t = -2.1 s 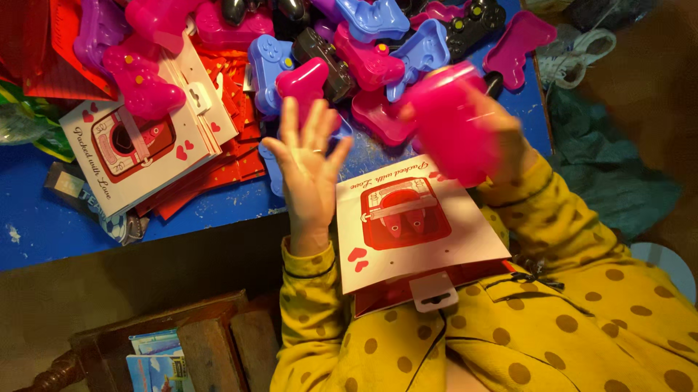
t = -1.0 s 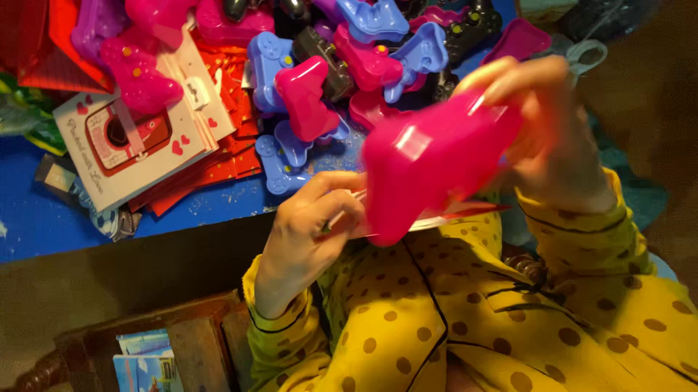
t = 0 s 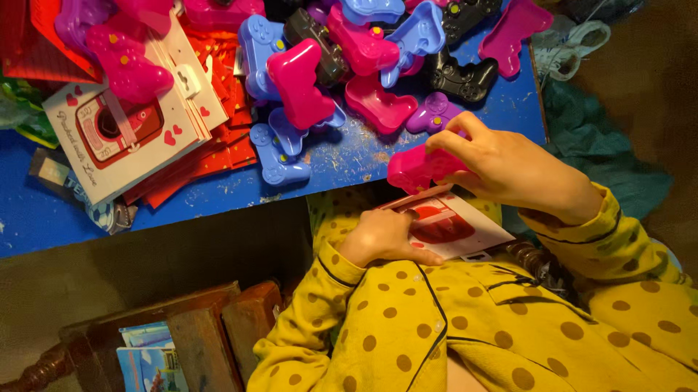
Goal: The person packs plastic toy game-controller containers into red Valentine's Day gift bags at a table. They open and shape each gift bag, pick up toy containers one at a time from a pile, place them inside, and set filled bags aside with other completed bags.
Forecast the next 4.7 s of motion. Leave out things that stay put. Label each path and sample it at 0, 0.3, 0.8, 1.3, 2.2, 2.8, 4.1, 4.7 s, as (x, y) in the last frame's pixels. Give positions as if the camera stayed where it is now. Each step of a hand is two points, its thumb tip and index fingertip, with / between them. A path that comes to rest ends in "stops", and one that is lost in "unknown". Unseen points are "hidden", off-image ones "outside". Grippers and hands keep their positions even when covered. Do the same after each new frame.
pink toy controller container: (425, 167) (427, 158) (429, 143) (406, 117) (416, 125) (397, 153) (390, 169) (376, 129)
red and white Valentine gift bag: (447, 225) (447, 225) (438, 199) (391, 158) (402, 125) (450, 157) (436, 163) (420, 148)
left hand: (433, 261)/(411, 229) (444, 262)/(403, 242) (400, 208)/(392, 210) (349, 113)/(340, 112) (348, 155)/(349, 80) (370, 187)/(366, 100) (364, 122)/(365, 109) (357, 109)/(354, 97)
right hand: (450, 184)/(432, 148) (447, 175)/(434, 135) (460, 129)/(444, 87) (423, 149)/(417, 113) (434, 150)/(437, 101) (423, 165)/(417, 130) (420, 155)/(407, 139) (411, 157)/(404, 144)

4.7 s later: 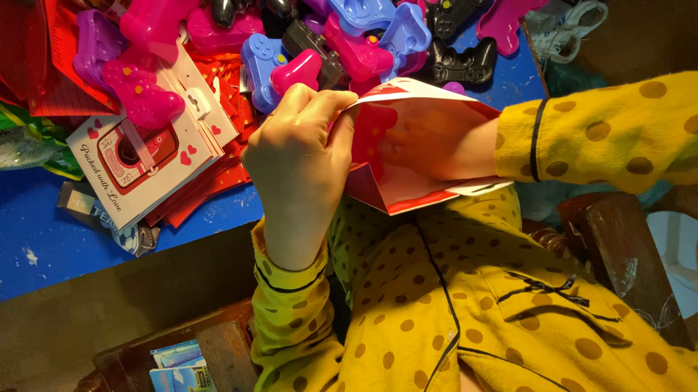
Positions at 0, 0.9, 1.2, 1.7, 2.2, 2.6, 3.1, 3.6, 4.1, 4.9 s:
red and white Valentine gift bag: (420, 144) (393, 139) (385, 140) (368, 143) (409, 155) (401, 139) (393, 129) (453, 118) (538, 49) (613, 19)
left hand: (352, 111)/(348, 100) (378, 198)/(363, 132) (375, 196)/(324, 154) (358, 185)/(300, 145) (361, 197)/(340, 178) (363, 187)/(352, 173) (356, 176)/(340, 162) (381, 144)/(368, 130) (389, 72)/(373, 43) (523, 55)/(515, 13)
right hand: (413, 154)/(405, 143) (434, 136)/(404, 97) (454, 134)/(427, 72) (438, 161)/(427, 55) (448, 123)/(437, 97) (459, 117)/(442, 105) (467, 112)/(444, 103) (520, 133)/(506, 101) (681, 36)/outside outside

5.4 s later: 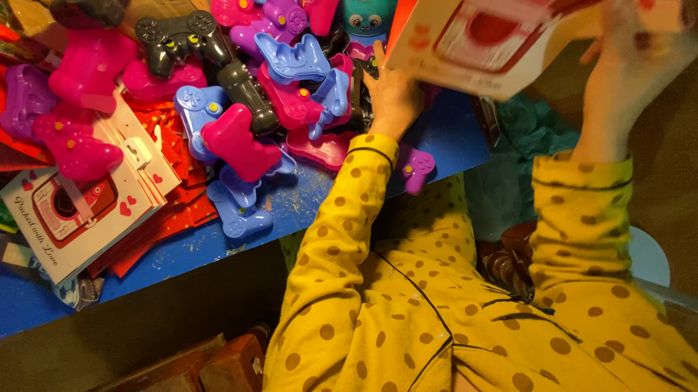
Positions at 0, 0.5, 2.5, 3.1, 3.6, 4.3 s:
red and white Valentine gift bag: (491, 33) (467, 20) (451, 45) (424, 29) (439, 30) (439, 30)
red and white Valentine gift bag: (74, 205) (74, 205) (74, 205) (74, 205) (74, 205) (79, 183)
black toy controller container: (365, 74) (381, 69) (383, 83) stops
small purple toy controller: (414, 168) (414, 168) (414, 168) (343, 161) (364, 163) hidden
left hand: (421, 75)/(420, 36) (412, 101)/(408, 85) (427, 167)/(422, 132) (424, 152)/(414, 127) (404, 161)/(391, 144) (177, 170)/(138, 162)
right hand: outside/(608, 17) outside/(530, 10) (456, 27)/outside (442, 47)/(442, 22) unknown

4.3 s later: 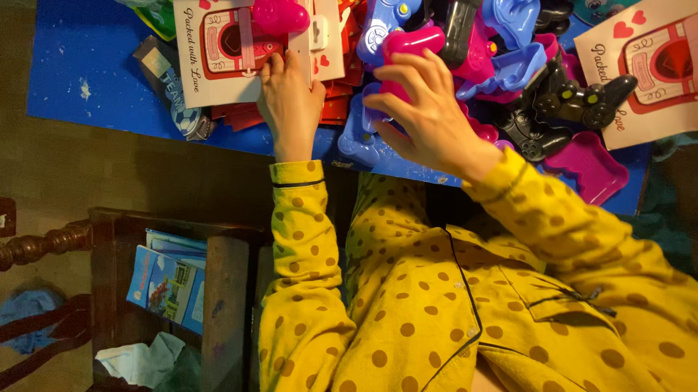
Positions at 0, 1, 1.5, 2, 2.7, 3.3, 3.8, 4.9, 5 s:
red and white Valentine gift bag: (242, 46) (306, 117) (391, 229) (451, 133) (463, 147) (438, 192) (476, 260) (478, 256) (479, 246)
pink toy controller container: (409, 54) (409, 54) (409, 54) (409, 54) (409, 54) (409, 54) (409, 54) (408, 81) (417, 67)
left hand: (313, 78)/(287, 52) (263, 149)/(254, 120) (362, 187)/(369, 171) (468, 182)/(435, 124) (409, 174)/(436, 147) (333, 170)/(374, 138) (408, 196)/(415, 182) (438, 197)/(463, 185) (444, 181)/(470, 164)
right hand: (379, 129)/(371, 104) (339, 131)/(342, 117) (417, 256)/(400, 224) (473, 148)/(463, 115) (437, 172)/(425, 168) (418, 213)/(408, 194) (555, 197)/(557, 181) (407, 86)/(400, 33) (420, 74)/(420, 21)

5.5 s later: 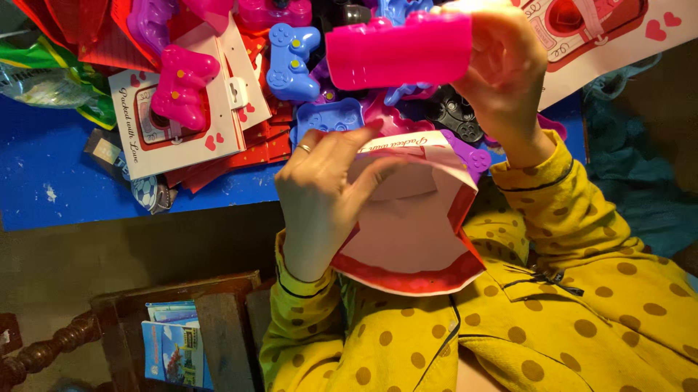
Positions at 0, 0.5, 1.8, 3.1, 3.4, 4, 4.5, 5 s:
red and white Valentine gift bag: (406, 212) (408, 216) (408, 216) (408, 207) (389, 179) (422, 196) (412, 154) (427, 170)
pink toy controller container: (399, 52) (404, 116) (392, 118) (407, 96) (447, 210) (420, 194) (373, 154) (386, 173)
left hand: (397, 163)/(372, 125) (395, 168)/(287, 67) (385, 150)/(361, 121) (389, 175)/(360, 154) (375, 167)/(357, 140) (358, 180)/(371, 154) (327, 172)/(333, 140) (334, 174)/(339, 145)
right hand: (439, 66)/(463, 16) (442, 118)/(472, 87) (407, 154)/(408, 139) (429, 116)/(465, 105) (445, 214)/(497, 154) (457, 195)/(418, 160) (403, 145)/(382, 130) (414, 176)/(408, 164)

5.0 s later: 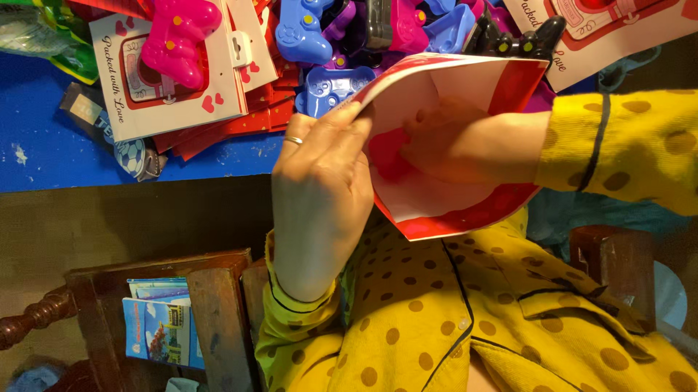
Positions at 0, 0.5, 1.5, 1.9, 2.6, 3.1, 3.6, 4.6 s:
red and white Valentine gift bag: (447, 147) (448, 149) (397, 142) (367, 122) (394, 106) (293, 70) (283, 69) (320, 74)
pink toy controller container: (393, 152) (389, 124) (369, 131) (359, 134) hidden hidden hidden hidden
left hand: (352, 145)/(360, 112) (347, 146)/(358, 109) (333, 206)/(321, 165) (382, 196)/(267, 124) (327, 131)/(307, 109) (234, 95)/(243, 75) (228, 95)/(240, 74) (252, 103)/(244, 78)
right hand: (423, 156)/(416, 144) (430, 176)/(407, 164) (457, 151)/(453, 91) (445, 98)/(445, 82) (455, 77)/(461, 41) (426, 95)/(431, 50) (448, 63)/(449, 51) (451, 109)/(463, 31)

